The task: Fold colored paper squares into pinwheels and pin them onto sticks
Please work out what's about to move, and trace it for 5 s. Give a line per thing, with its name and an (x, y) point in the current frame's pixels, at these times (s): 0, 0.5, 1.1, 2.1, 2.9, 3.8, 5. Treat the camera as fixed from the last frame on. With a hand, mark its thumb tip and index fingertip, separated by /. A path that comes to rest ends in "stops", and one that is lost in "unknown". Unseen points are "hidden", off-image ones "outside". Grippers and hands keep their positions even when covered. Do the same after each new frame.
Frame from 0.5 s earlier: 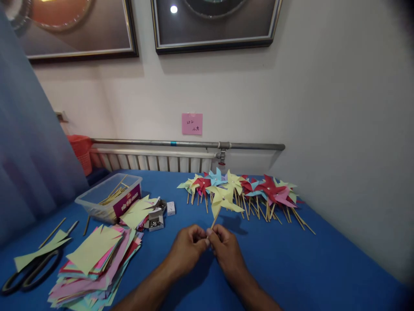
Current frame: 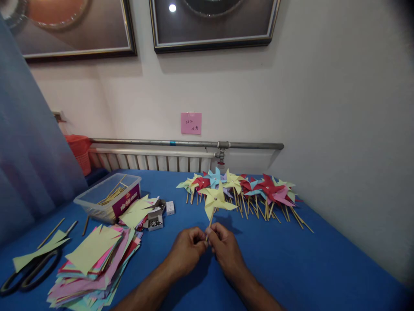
yellow paper pinwheel on a stick: (215, 204) (203, 209) (195, 216) (194, 216) (201, 212) stops
left hand: (207, 241)/(204, 245) (203, 229)/(198, 233) (181, 209)/(178, 212) (186, 212)/(182, 213) (196, 224)/(193, 228) (188, 217)/(188, 219) (188, 217)/(187, 222)
right hand: (206, 227)/(208, 238) (198, 237)/(202, 248) (193, 246)/(199, 256) (193, 247)/(198, 256) (197, 241)/(201, 250) (197, 239)/(202, 250) (198, 236)/(202, 247)

